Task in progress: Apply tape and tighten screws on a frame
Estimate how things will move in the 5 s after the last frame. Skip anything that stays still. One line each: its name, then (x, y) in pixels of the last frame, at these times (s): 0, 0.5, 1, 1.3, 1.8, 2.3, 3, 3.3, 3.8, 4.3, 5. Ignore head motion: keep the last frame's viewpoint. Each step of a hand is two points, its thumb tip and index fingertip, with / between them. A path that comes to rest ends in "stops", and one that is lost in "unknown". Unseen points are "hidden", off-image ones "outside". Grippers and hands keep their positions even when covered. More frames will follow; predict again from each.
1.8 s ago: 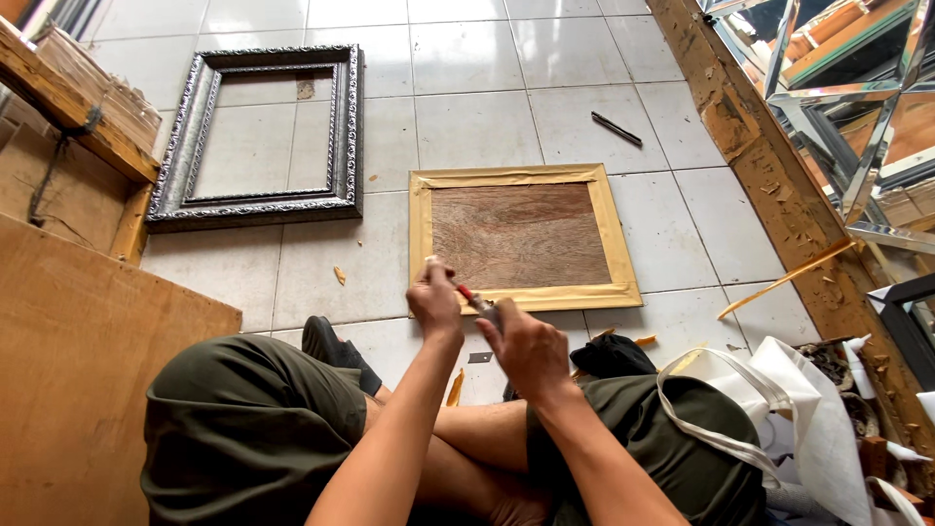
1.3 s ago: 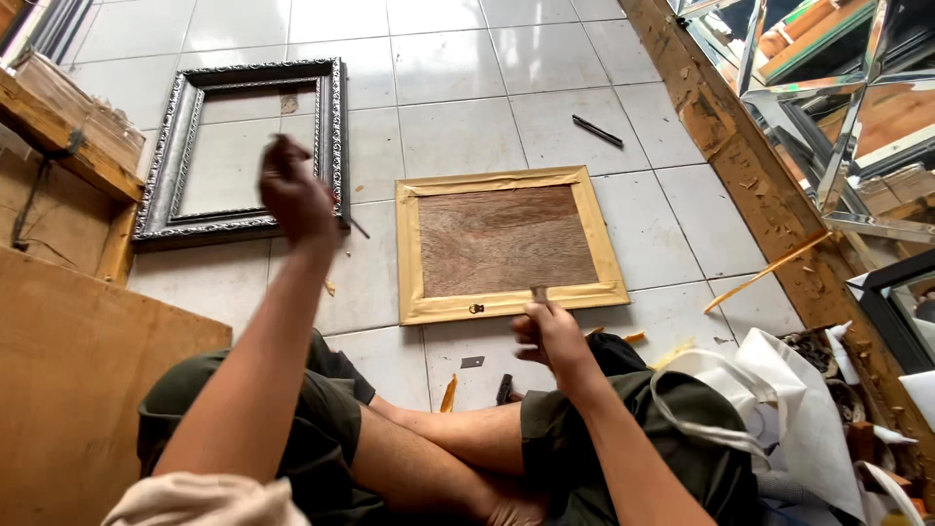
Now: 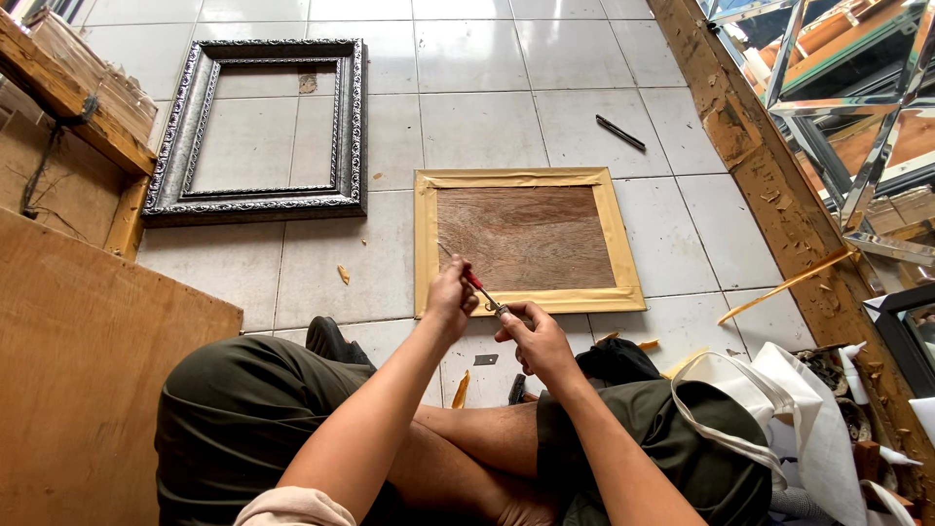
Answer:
red-collared screwdriver: (476, 283) (542, 288) (552, 310) (554, 317) (549, 319) (528, 309) (519, 303) (515, 301) (512, 297) (515, 300) (522, 295)
left hand: (457, 253)/(468, 265) (495, 304)/(517, 298) (509, 298)/(512, 296) (509, 295)/(516, 293) (513, 302)/(519, 304) (516, 307)/(515, 306) (514, 309)/(510, 311) (514, 309)/(513, 309) (484, 325)/(494, 328) (473, 335)/(493, 310) (471, 338)/(499, 310)
right hand: (503, 315)/(502, 310) (549, 308)/(553, 296) (571, 326)/(564, 304) (577, 335)/(571, 312) (573, 339)/(554, 317) (554, 318)/(538, 306) (542, 306)/(527, 302) (535, 299)/(522, 300) (516, 294)/(521, 288) (511, 286)/(529, 291) (539, 287)/(518, 283)

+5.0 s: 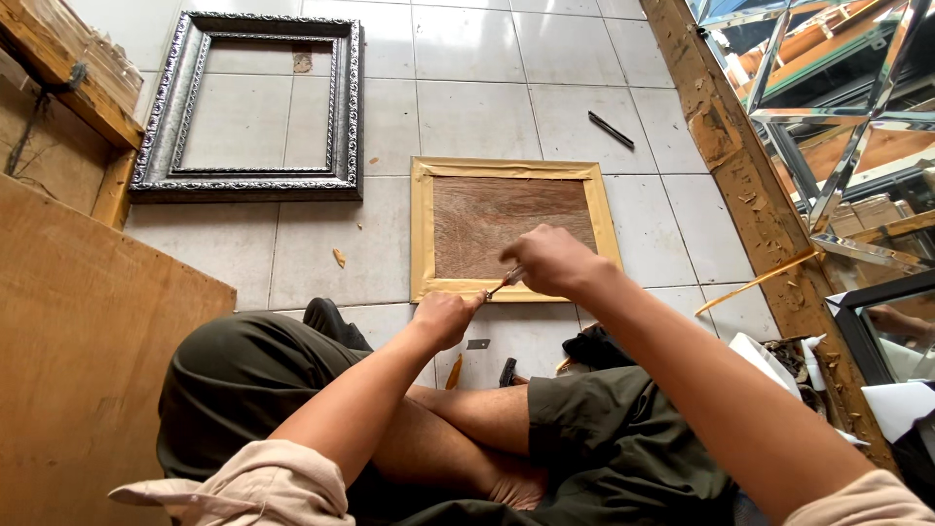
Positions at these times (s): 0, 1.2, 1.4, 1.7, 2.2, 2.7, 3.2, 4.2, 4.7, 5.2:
right hand: (524, 271)/(505, 266) (520, 274)/(511, 284) (510, 272)/(528, 252) (512, 258)/(531, 266) (511, 279)/(498, 251) (514, 269)/(510, 278) (510, 268)/(520, 278) (517, 263)/(527, 273) (508, 276)/(510, 239) (526, 284)/(506, 260)

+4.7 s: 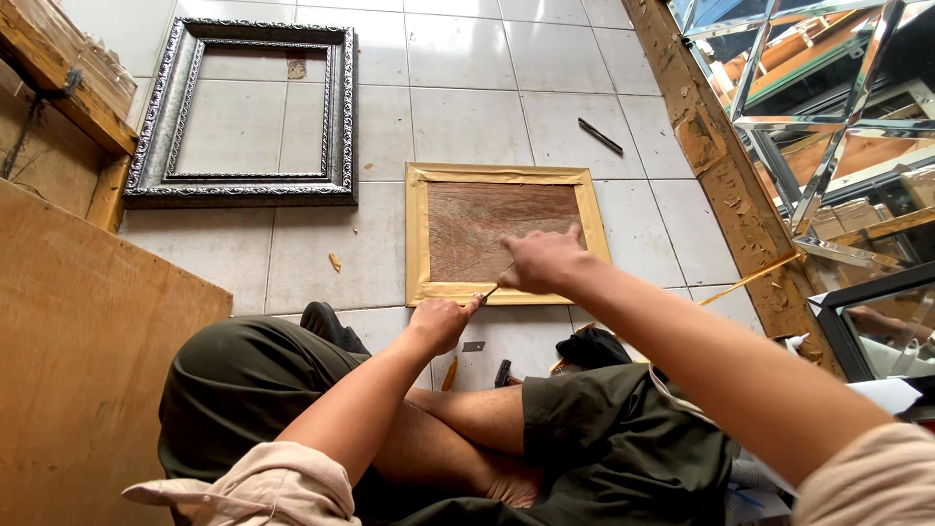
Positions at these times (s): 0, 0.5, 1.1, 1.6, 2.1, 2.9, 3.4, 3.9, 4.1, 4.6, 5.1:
right hand: (501, 280)/(503, 244) (519, 288)/(500, 264) (515, 288)/(511, 296) (505, 293)/(503, 302) (498, 287)/(505, 288) (520, 265)/(510, 280) (520, 273)/(516, 289) (521, 271)/(511, 277) (499, 283)/(505, 291) (523, 289)/(521, 300) (500, 283)/(496, 288)

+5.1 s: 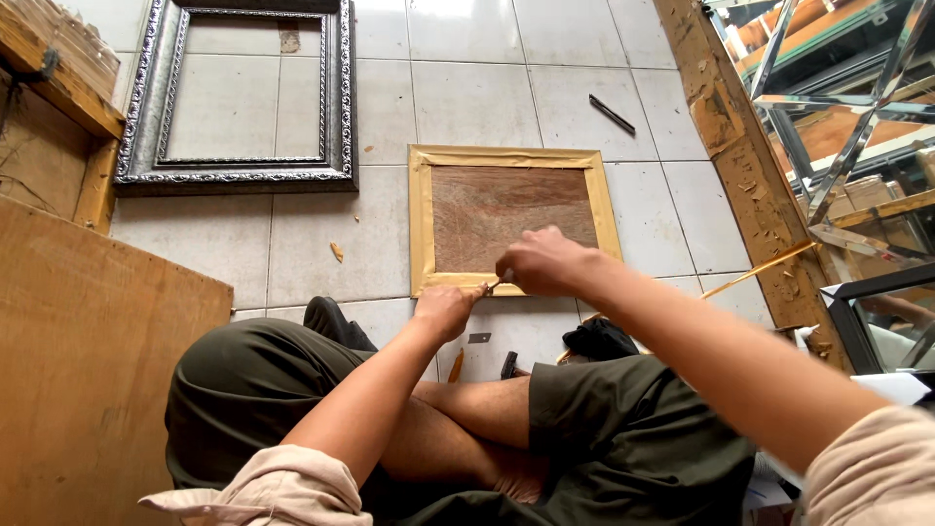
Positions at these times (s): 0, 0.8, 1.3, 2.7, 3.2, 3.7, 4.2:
red-collared screwdriver: (503, 278) (505, 276) (501, 277) (540, 262) (651, 249) (641, 248) (706, 247)
taped frame with plywood backing: (513, 219) (513, 219) (513, 219) (513, 219) (526, 215) (529, 184) (502, 210)
small metal ring hanger: (485, 289) (486, 287) (486, 293) (489, 287) (489, 281) (456, 186) (405, 175)
left hand: (460, 309)/(483, 290) (460, 309)/(484, 290) (462, 315)/(484, 297) (467, 295)/(478, 271) (430, 304)/(425, 306) (454, 225)/(468, 255) (466, 246)/(455, 249)
right hand: (507, 279)/(503, 283) (505, 275)/(510, 268) (493, 266)/(499, 264) (567, 260)/(564, 275) (635, 274)/(638, 272) (617, 256)/(620, 271) (682, 236)/(673, 256)

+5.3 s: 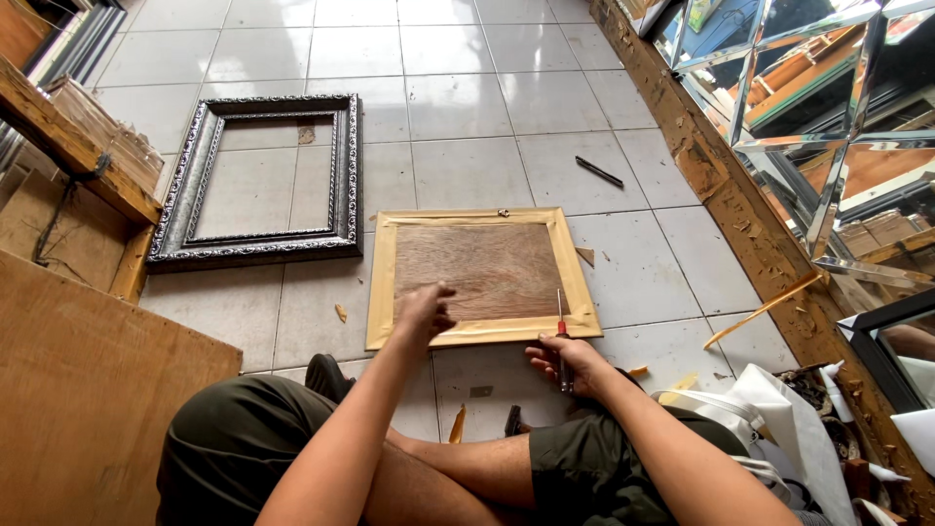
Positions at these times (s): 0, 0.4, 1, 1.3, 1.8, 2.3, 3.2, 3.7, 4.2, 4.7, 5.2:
red-collared screwdriver: (562, 330) (537, 314) (581, 285) (596, 292) (504, 320) (507, 320) (510, 323) (508, 323) (511, 323) (530, 329) (526, 334)
small metal ring hanger: hidden (467, 321) hidden hidden hidden hidden hidden hidden hidden hidden (478, 383)
left hand: (446, 286)/(452, 295) (447, 273)/(494, 287) (475, 317)/(480, 302) (479, 323)/(478, 313) (457, 329)/(455, 323) (467, 326)/(472, 324) (463, 316)/(466, 309) (455, 311)/(460, 305) (457, 311)/(461, 307) (484, 315)/(491, 316) (483, 307)/(492, 306)
right hand: (537, 334)/(537, 346) (516, 325)/(528, 344) (569, 295)/(576, 293) (579, 308)/(583, 311) (503, 341)/(506, 333) (506, 337)/(513, 333) (506, 344)/(509, 335) (503, 343)/(508, 331) (506, 346)/(508, 328) (547, 353)/(544, 326) (544, 354)/(541, 330)

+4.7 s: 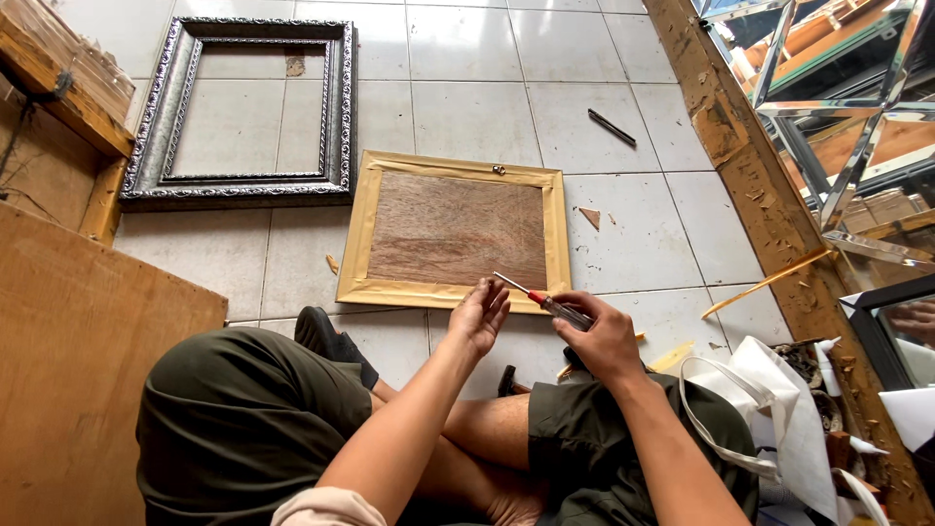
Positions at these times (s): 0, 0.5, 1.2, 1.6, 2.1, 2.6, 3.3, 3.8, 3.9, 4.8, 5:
red-collared screwdriver: (538, 298) (533, 302) (536, 306) (522, 303) (519, 303) (511, 299) (514, 288) (517, 290) (522, 285) stops
small metal ring hanger: hidden (478, 350) (495, 306) (494, 308) (494, 308) (493, 308) (497, 309) (501, 309) stops
left hand: (486, 279)/(493, 280) (485, 270)/(494, 270) (519, 308)/(520, 306) (512, 306)/(510, 305) (512, 308)/(510, 306) (508, 306)/(509, 307) (515, 380)/(525, 365) (505, 363)/(523, 321) (505, 365)/(526, 321) stops
right hand: (554, 323)/(552, 296) (549, 324)/(548, 299) (556, 316)/(542, 304) (541, 308)/(528, 299) (540, 304)/(526, 300) (532, 295)/(517, 294) (502, 267)/(530, 262) (508, 262)/(539, 268) (527, 274)/(512, 256) (512, 265)/(505, 259) (513, 262)/(528, 279)

